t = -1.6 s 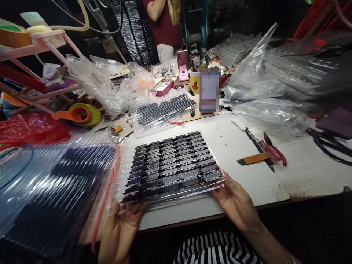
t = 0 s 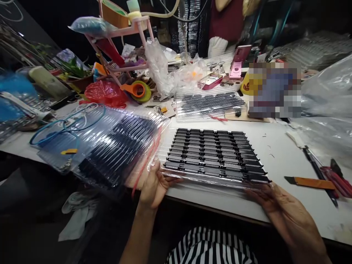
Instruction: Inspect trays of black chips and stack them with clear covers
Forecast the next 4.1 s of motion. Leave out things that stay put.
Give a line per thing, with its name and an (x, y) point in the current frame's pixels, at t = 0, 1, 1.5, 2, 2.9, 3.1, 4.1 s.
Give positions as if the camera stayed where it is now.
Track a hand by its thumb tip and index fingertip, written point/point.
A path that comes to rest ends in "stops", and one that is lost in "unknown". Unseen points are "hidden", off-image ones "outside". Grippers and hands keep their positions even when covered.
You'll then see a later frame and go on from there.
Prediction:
clear tray of black chips: (212, 155) (214, 156) (215, 150) (221, 149) (222, 155) (222, 158) (210, 178)
left hand: (161, 161)/(168, 169) (163, 168)/(171, 168) (158, 158)/(170, 165) (157, 152)/(171, 160) (162, 154)/(177, 166) (162, 159)/(171, 170) (175, 190)/(166, 169)
right hand: (269, 183)/(257, 178) (275, 185)/(260, 183) (291, 180)/(267, 177) (301, 176)/(276, 173) (297, 172)/(277, 176) (286, 186)/(275, 186) (259, 172)/(248, 165)

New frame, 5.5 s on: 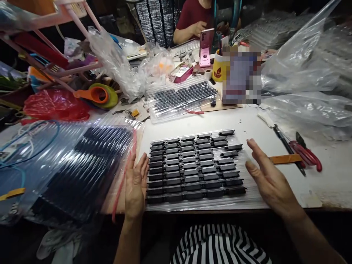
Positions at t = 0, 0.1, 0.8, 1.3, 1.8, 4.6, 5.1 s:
clear tray of black chips: (195, 170) (190, 170) (188, 169) (191, 164) (189, 164) (199, 187) (199, 187)
clear ribbed plastic cover: hidden hidden hidden hidden hidden (87, 186) (79, 192)
left hand: (137, 167)/(135, 154) (136, 168)/(136, 156) (137, 164)/(139, 154) (130, 163)/(135, 151) (129, 163)/(132, 151) (79, 237)/(100, 229) (84, 235)/(80, 238)
right hand: (243, 166)/(246, 143) (234, 164)/(234, 142) (235, 147)/(237, 130) (247, 156)/(246, 141) (249, 155)/(247, 143) unknown

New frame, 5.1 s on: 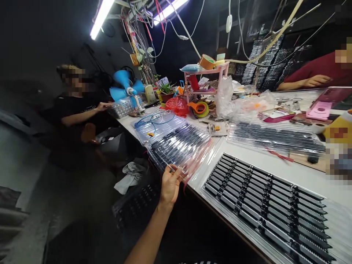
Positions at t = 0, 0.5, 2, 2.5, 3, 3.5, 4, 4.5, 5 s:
clear tray of black chips: (264, 202) (264, 202) (261, 202) (268, 251) (257, 203) (265, 200) (258, 200) (263, 199) (263, 200)
clear ribbed plastic cover: (184, 149) (220, 139) (259, 196) (263, 242) (255, 200) (271, 202) (264, 199) (284, 201) outside
left hand: (183, 168)/(177, 169) (264, 211)/(269, 204) (222, 175)/(220, 164) (199, 187)/(214, 181) (218, 156)/(214, 165) (224, 166)/(217, 157) (213, 168)/(214, 162) (215, 170)/(215, 162) (210, 164)/(210, 160)

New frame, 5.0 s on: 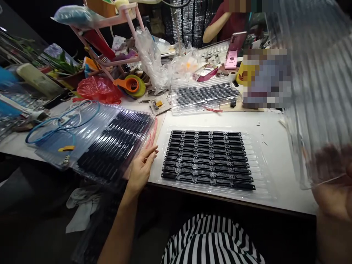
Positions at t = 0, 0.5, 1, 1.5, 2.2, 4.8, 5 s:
clear tray of black chips: (209, 159) (209, 159) (209, 159) (209, 159) (209, 159) (218, 201) (216, 154)
clear ribbed plastic cover: (322, 92) (304, 81) (291, 105) (292, 107) (225, 144) (219, 198) (217, 149)
left hand: (156, 152)/(158, 146) (175, 134)/(175, 119) (186, 126)/(185, 125) (181, 131)/(187, 121) (163, 159)/(159, 140) (155, 187)/(163, 176) (144, 154)/(149, 147)
right hand: (345, 161)/(349, 149) outside outside outside (313, 171)/(310, 146) (278, 208)/(276, 191) (298, 168)/(282, 156)

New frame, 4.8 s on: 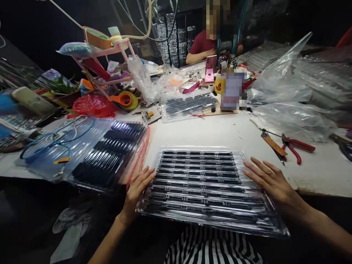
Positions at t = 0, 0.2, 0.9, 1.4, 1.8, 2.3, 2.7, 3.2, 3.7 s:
clear tray of black chips: (203, 188) (197, 147) (191, 158) (189, 158) (190, 157) (189, 158) (193, 160) (190, 160) (193, 164)
clear ribbed plastic cover: (205, 185) (197, 142) (192, 155) (190, 156) (191, 155) (190, 156) (194, 158) (191, 158) (194, 161)
left hand: (149, 185)/(156, 174) (137, 153)/(142, 148) (175, 144)/(172, 133) (183, 146)/(179, 134) (183, 155)/(179, 139) (184, 174)/(179, 140) (172, 148)/(174, 141) (163, 176)/(158, 150) (170, 181)/(157, 153)
right hand: (254, 187)/(246, 171) (255, 148)/(248, 143) (202, 146)/(199, 136) (191, 154)/(188, 140) (192, 158)/(190, 143) (191, 177)/(189, 146) (191, 187)/(181, 171) (191, 184)/(179, 172) (178, 182)/(175, 164)

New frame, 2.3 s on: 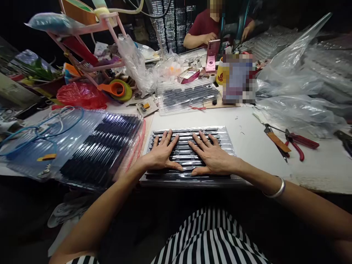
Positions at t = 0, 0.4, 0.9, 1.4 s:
clear tray of black chips: (188, 155) (192, 157) (190, 158) (193, 161)
left hand: (183, 172)/(178, 135) (170, 144)/(172, 137) (160, 174)/(154, 146) (167, 179)/(154, 149)
right hand: (190, 175)/(188, 142) (190, 186)/(179, 169) (190, 182)/(178, 170) (177, 181)/(173, 162)

